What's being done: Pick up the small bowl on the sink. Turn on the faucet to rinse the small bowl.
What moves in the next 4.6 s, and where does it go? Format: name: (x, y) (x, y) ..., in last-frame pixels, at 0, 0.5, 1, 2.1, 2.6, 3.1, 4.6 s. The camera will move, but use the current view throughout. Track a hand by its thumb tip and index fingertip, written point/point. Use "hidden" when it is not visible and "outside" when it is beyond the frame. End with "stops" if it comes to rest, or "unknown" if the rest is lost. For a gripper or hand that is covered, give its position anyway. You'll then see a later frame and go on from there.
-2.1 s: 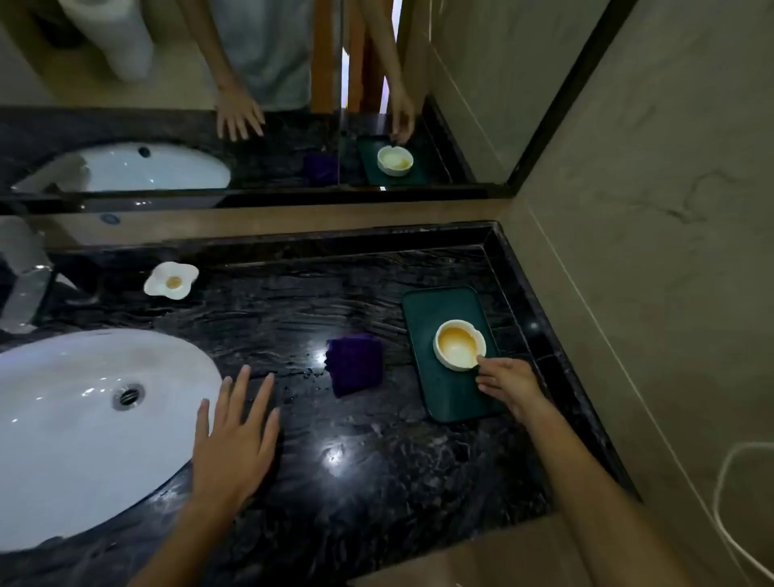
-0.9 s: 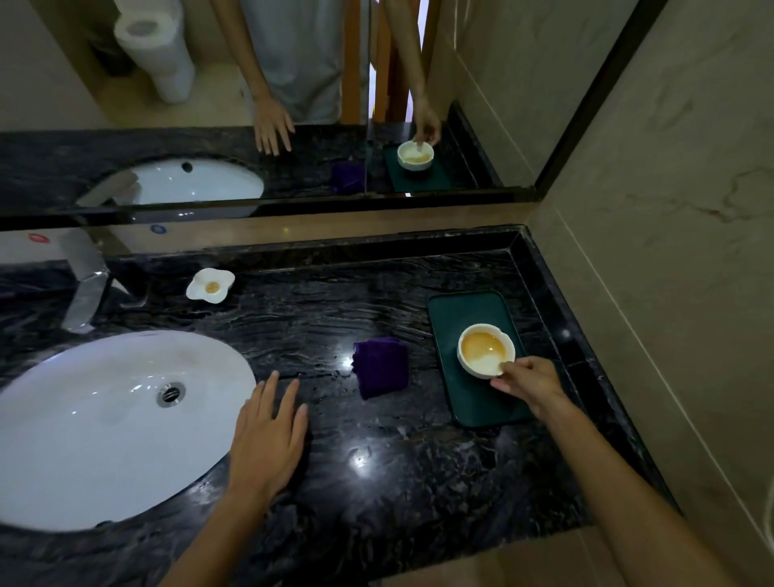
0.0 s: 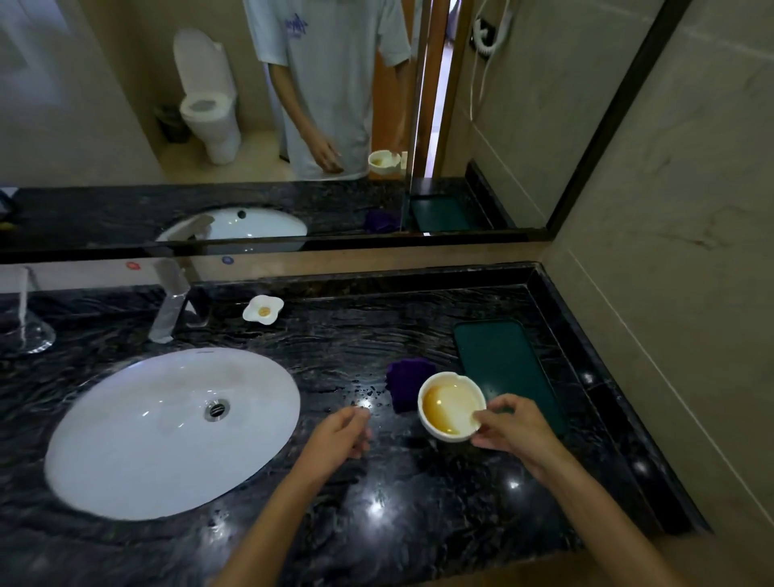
small white bowl: (451, 407) (398, 454) (343, 462) (144, 405) (170, 376) (176, 365) (182, 375)
left hand: (366, 412)/(372, 429) (362, 430)/(378, 440) (310, 455)/(323, 454) (112, 406)/(132, 411) (144, 380)/(160, 379) (151, 369)/(167, 366) (156, 371)/(170, 367)
right hand: (473, 418)/(482, 412) (422, 462)/(432, 455) (367, 459)/(377, 454) (186, 346)/(189, 354) (181, 288)/(174, 305) (190, 290)/(173, 301) (205, 371)/(193, 363)

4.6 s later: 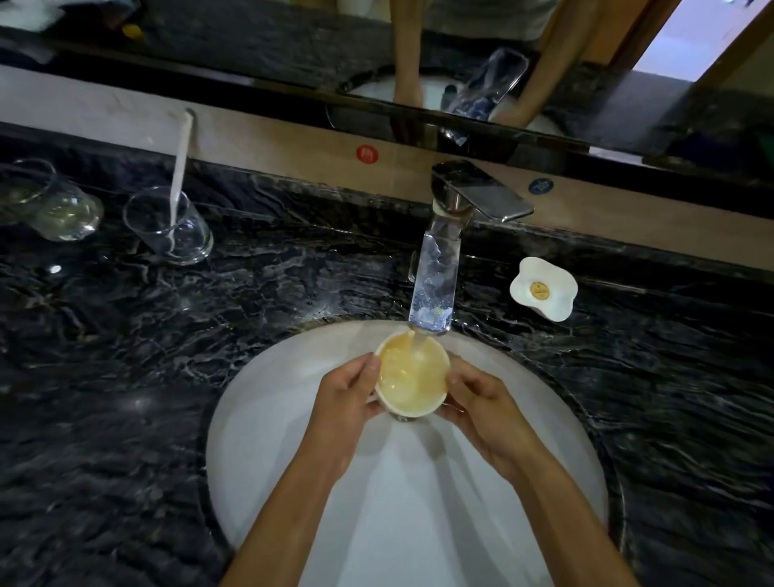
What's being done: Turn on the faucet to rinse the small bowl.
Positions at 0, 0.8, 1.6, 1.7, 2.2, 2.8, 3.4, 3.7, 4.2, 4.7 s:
left hand: (374, 357)/(396, 357) (368, 358)/(390, 354) (371, 362)/(389, 360) (373, 357)/(389, 353) (378, 366)/(393, 351) (380, 347)/(395, 339) (412, 342)/(421, 358) (417, 347)/(425, 337) (422, 342)/(423, 336) (420, 359)/(418, 336)
right hand: (445, 376)/(424, 354) (441, 380)/(440, 345) (438, 369)/(430, 350) (439, 373)/(423, 358) (434, 373)/(438, 342) (430, 392)/(437, 358) (414, 388)/(424, 367) (409, 402)/(417, 350) (397, 424)/(418, 343) (404, 386)/(412, 343)

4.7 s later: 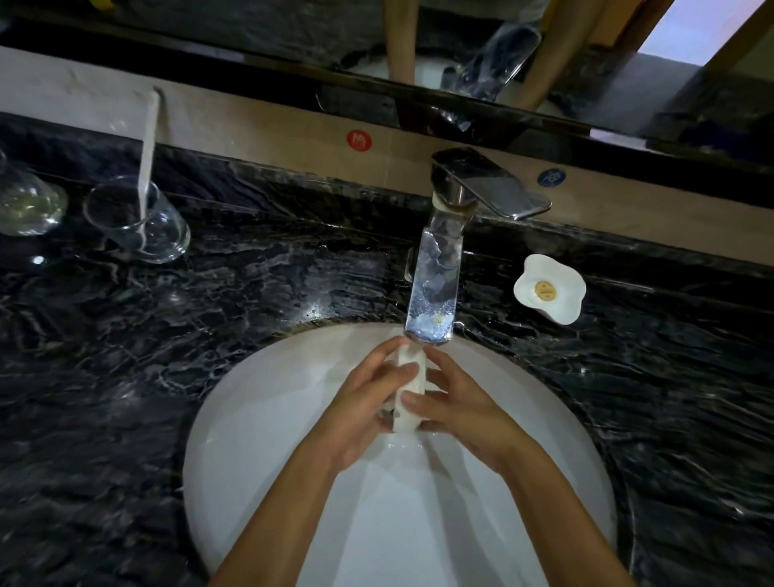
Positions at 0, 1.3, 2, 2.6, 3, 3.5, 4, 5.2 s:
left hand: (417, 365)/(414, 340) (425, 400)/(415, 335) (419, 389)/(413, 344) (400, 392)/(402, 351) (404, 385)/(404, 360) (392, 384)/(401, 371) (390, 374)/(394, 349) (393, 389)/(396, 345)
right hand: (400, 396)/(408, 347) (403, 423)/(406, 335) (393, 431)/(418, 336) (392, 432)/(419, 345) (391, 428)/(419, 348) (425, 381)/(429, 359) (426, 385)/(428, 363) (437, 381)/(416, 377)

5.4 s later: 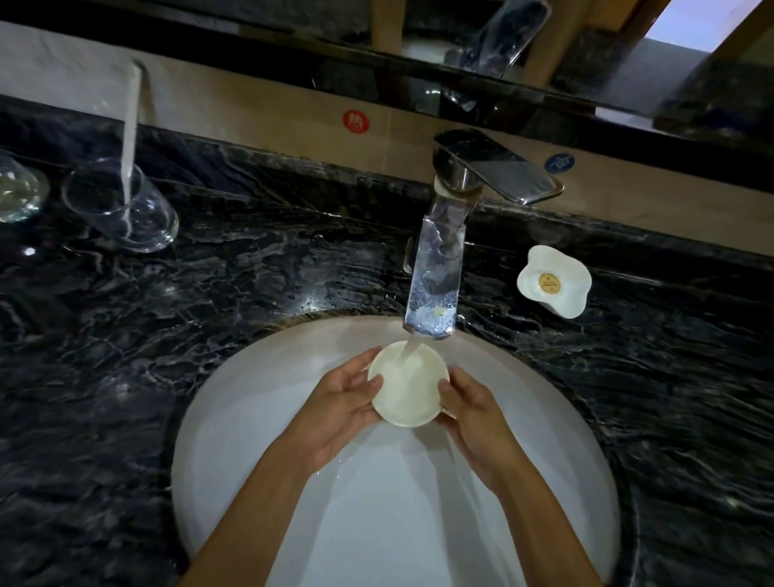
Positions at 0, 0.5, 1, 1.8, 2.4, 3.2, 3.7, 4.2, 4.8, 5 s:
left hand: (384, 379)/(390, 350) (375, 365)/(391, 356) (373, 366)/(391, 357) (376, 379)/(389, 373) (375, 389)/(384, 373) (372, 387)/(382, 362) (375, 368)/(384, 348) (372, 366)/(385, 365) (372, 373)/(381, 361) (371, 376)/(385, 369)
right hand: (438, 380)/(422, 364) (432, 380)/(414, 377) (436, 378)/(424, 364) (435, 376)/(418, 375) (433, 377)/(424, 370) (430, 373)/(427, 360) (427, 391)/(419, 375) (431, 373)/(422, 376) (441, 373)/(431, 365) (448, 372)/(436, 368)

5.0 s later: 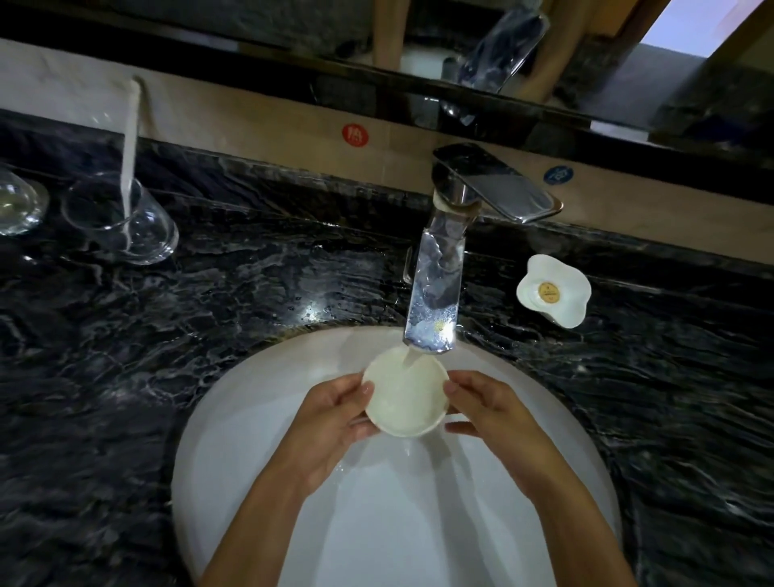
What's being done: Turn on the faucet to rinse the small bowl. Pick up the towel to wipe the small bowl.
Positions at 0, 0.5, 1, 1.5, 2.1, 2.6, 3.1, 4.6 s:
small white bowl: (406, 391) (399, 386) (400, 387) (385, 405) (406, 435) (447, 427) (526, 444) (607, 499)
chrome faucet lever: (498, 183) (498, 183) (494, 205) stops
left hand: (371, 386)/(385, 378) (361, 382)/(372, 367) (362, 385)/(377, 375) (341, 401)/(355, 385) (350, 437)/(369, 408) (365, 442)/(391, 392) (393, 474)/(452, 407) (506, 511)/(540, 453)
right hand: (448, 383)/(436, 378) (537, 245)/(476, 259) (522, 247)/(473, 271) (451, 397)/(440, 398) (447, 459)/(424, 439) (504, 459)/(485, 398) (600, 487)/(590, 393) (668, 523)/(657, 484)

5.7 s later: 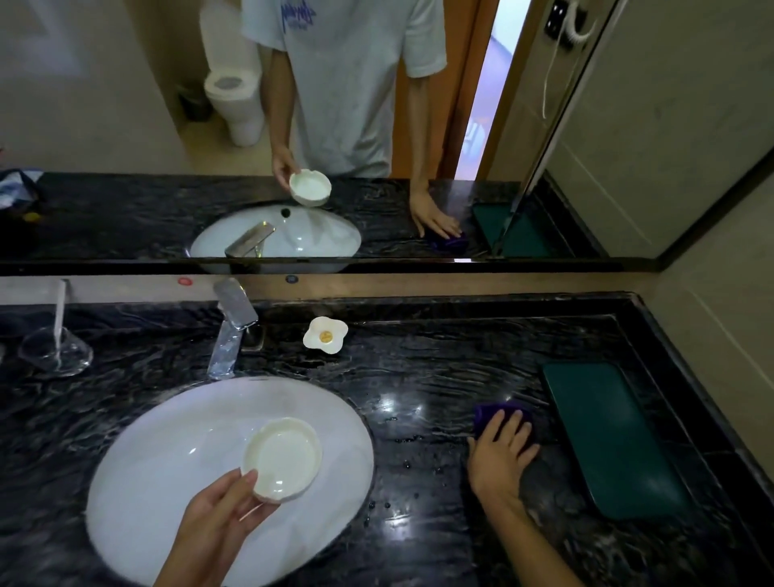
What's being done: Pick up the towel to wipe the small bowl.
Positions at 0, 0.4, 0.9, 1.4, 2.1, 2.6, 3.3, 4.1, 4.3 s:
small white bowl: (282, 459) (284, 463) (259, 467) (247, 480) (193, 509) (189, 531) (185, 527) (173, 540) (168, 531)
purple towel: (502, 426) (504, 430) (460, 438) (308, 452) (213, 488) (214, 527) (188, 517) (179, 523) (155, 551)
left hand: (251, 480)/(262, 482) (256, 482)/(267, 485) (231, 480)/(240, 488) (217, 479)/(229, 484) (182, 483)/(203, 494) (170, 500)/(191, 512) (151, 487)/(198, 502) (164, 495)/(184, 518) (165, 490)/(174, 515)
right hand: (472, 436)/(506, 414) (505, 443)/(505, 411) (480, 440)/(470, 425) (296, 469)/(311, 425) (190, 494)/(217, 455) (194, 554)/(205, 486) (187, 553)/(172, 513) (192, 562)/(158, 497) outside/(132, 541)

